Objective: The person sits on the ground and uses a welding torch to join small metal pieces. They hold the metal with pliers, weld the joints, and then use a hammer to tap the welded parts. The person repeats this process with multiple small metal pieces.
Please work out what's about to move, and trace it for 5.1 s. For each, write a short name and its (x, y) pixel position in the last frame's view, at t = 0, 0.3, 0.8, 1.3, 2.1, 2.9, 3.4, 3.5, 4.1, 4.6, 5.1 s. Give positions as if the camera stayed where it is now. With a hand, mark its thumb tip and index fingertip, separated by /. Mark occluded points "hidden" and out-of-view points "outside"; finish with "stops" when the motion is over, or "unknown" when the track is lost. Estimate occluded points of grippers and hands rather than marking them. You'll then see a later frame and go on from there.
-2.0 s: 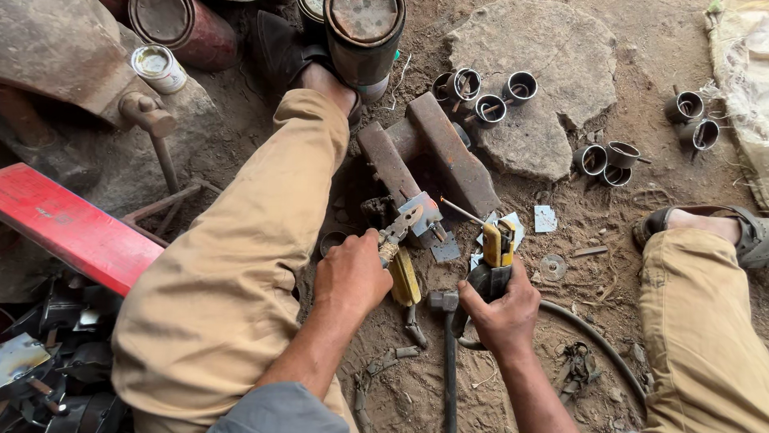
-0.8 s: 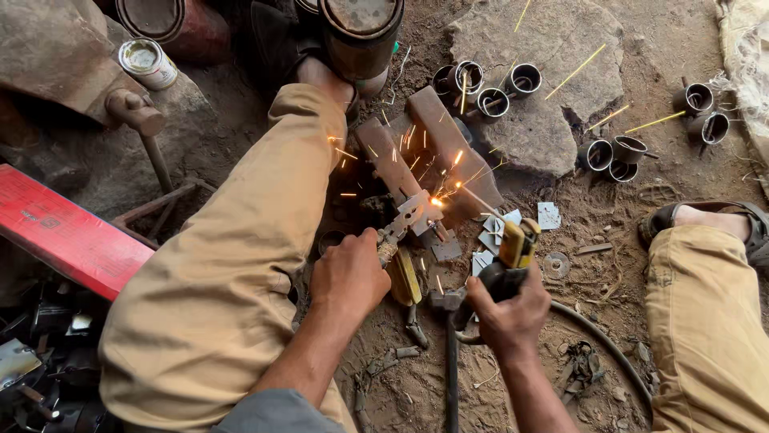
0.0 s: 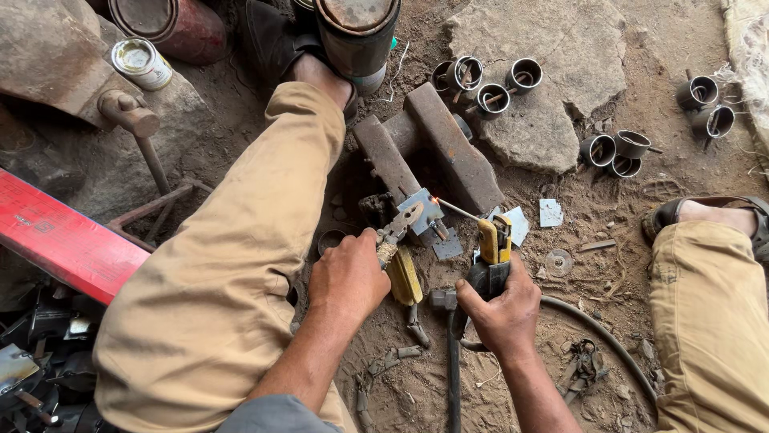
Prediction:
pliers with wrapped handles: (394, 232) (392, 234) (393, 232) (393, 233) (388, 241) (401, 242) (402, 244) (398, 251) (401, 245) stops
yellow and black welding electrode holder: (494, 254) (493, 255) (511, 255) (496, 255) (505, 257) (507, 260) (502, 255) (502, 256) (528, 256) (514, 257) (481, 260)
left hand: (369, 269)/(364, 248) (371, 264)/(366, 247) (367, 269)/(365, 250) (370, 270)/(365, 244) (372, 258)/(370, 235) (390, 301)/(371, 238) (393, 298)/(376, 242) (392, 292)/(379, 232) (388, 308)/(367, 241) (397, 298)/(367, 246) (401, 291)/(368, 255)
right hand: (464, 283)/(483, 270) (463, 283)/(482, 267) (474, 279)/(495, 272) (466, 284)/(486, 267) (472, 286)/(489, 263) (472, 287)/(493, 275) (471, 285)/(491, 274) (472, 285)/(490, 264) (486, 284)/(513, 269) (474, 285)/(499, 276) (448, 292)/(470, 279)

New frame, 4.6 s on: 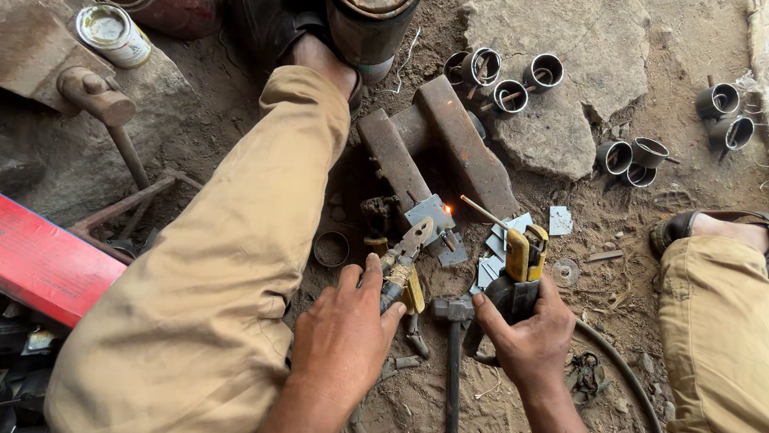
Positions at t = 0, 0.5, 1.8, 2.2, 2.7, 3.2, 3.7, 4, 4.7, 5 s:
pliers with wrapped handles: (406, 251) (407, 254) (409, 255) (408, 254) (408, 255) (409, 254) (409, 254) (408, 253) (402, 252) (378, 239)
yellow and black welding electrode holder: (523, 268) (488, 270) (504, 263) (486, 263) (485, 263) (502, 264) (487, 261) (485, 261) (533, 273) (488, 309)
left hand: (400, 311)/(368, 252) (405, 304)/(369, 262) (404, 303)/(372, 262) (404, 305)/(371, 264) (396, 307)/(375, 257) (402, 308)/(371, 263) (406, 305)/(371, 262) (403, 307)/(375, 258) (402, 301)/(368, 260) (381, 282)/(344, 244)
right hand: (480, 297)/(506, 287) (452, 303)/(475, 290) (463, 290)/(482, 280) (453, 293)/(473, 285) (452, 296)/(469, 282) (465, 292)/(485, 284) (455, 292)/(474, 281) (452, 291)/(470, 285) (486, 296)/(509, 287) (457, 325)/(480, 312)

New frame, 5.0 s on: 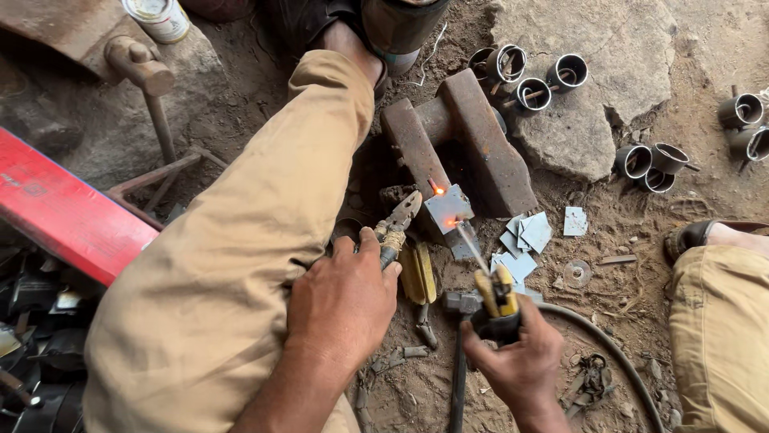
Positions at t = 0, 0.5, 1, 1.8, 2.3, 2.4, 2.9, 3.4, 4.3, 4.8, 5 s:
pliers with wrapped handles: (395, 226) (406, 236) stops
yellow and black welding electrode holder: (499, 304) (477, 294) (474, 289) (481, 301) (470, 293) (470, 291) (472, 291) (473, 291) (476, 291) (489, 297) (480, 298)
left hand: (397, 267)/(361, 229) (404, 279)/(371, 241) (404, 279)/(370, 240) (402, 280)/(371, 251) (401, 280)/(368, 241) (402, 279)/(370, 242) (402, 280)/(371, 244) (404, 281)/(374, 259) (404, 278)/(375, 255) (402, 278)/(371, 239) (403, 277)/(373, 240)
right hand: (467, 318)/(490, 306) (454, 315)/(471, 301) (451, 313)/(469, 299) (452, 313)/(474, 291) (448, 312)/(467, 298) (449, 311)/(467, 296) (451, 310)/(467, 295) (452, 315)/(473, 297) (456, 314)/(476, 295) (459, 307)/(478, 296) (454, 314)/(471, 300)

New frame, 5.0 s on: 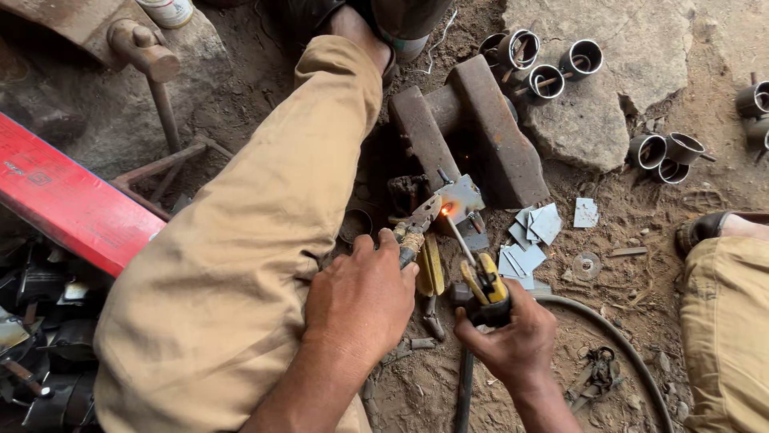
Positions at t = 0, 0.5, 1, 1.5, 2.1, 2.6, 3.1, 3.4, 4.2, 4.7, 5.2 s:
yellow and black welding electrode holder: (488, 290) (482, 283) (484, 284) (485, 285) (499, 290) (482, 281) (484, 280) (484, 278) (478, 278) (480, 277) (517, 286)
left hand: (412, 269)/(381, 231) (411, 269)/(376, 230) (411, 273)/(378, 245) (413, 272)/(381, 249) (409, 275)/(377, 237) (412, 273)/(379, 240) (413, 271)/(377, 243) (411, 271)/(380, 249) (412, 272)/(379, 236) (415, 273)/(383, 251) (413, 274)/(380, 243)
right hand: (461, 306)/(479, 292) (458, 304)/(475, 294) (462, 304)/(478, 296) (461, 305)/(476, 295) (470, 303)/(489, 293) (458, 302)/(475, 292) (458, 300)/(476, 288) (459, 301)/(474, 290) (454, 298)/(472, 290) (457, 296)/(472, 289) (475, 297)/(497, 288)

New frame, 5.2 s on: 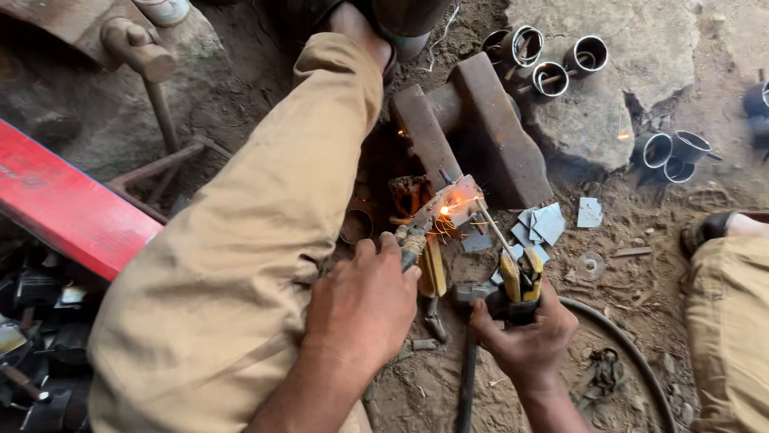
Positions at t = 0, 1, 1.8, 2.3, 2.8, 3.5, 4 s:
pliers with wrapped handles: (417, 231) (416, 228) (423, 219) (441, 266) (437, 257) (424, 239) (434, 236)
yellow and black welding electrode holder: (520, 287) (541, 293) (572, 305) (546, 338) (558, 356) stops
left hand: (414, 276)/(381, 244) (411, 274)/(379, 242) (428, 248)/(403, 226) (432, 303)/(435, 292) (431, 293)/(437, 280) (411, 279)/(420, 260) (426, 270)/(430, 258)
right hand: (477, 298)/(500, 289) (500, 308)/(519, 306) (550, 307)/(549, 304) (529, 331)/(540, 331) (622, 321)/(627, 300) (592, 326)/(595, 296) (589, 330)/(591, 296)

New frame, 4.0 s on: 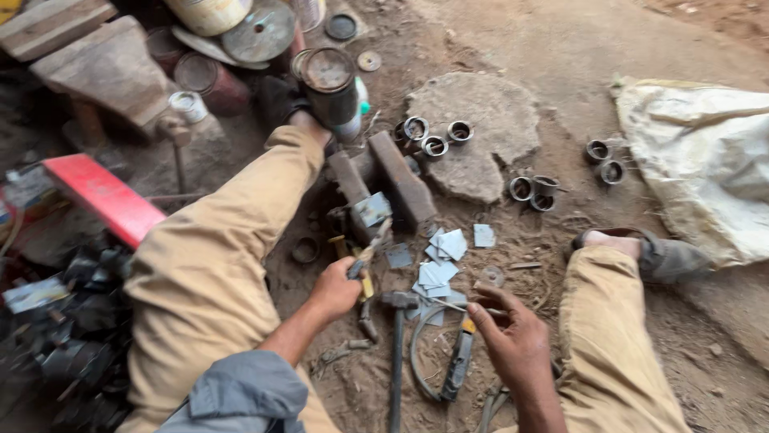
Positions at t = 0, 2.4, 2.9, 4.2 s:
pliers with wrapped handles: (367, 254) outside (161, 410) (340, 297)
square metal plate on a pipe ring with pins: (371, 212) (117, 395) hidden hidden
left hand: (361, 280)/(365, 273) outside outside/(175, 427) (360, 316)/(355, 309)

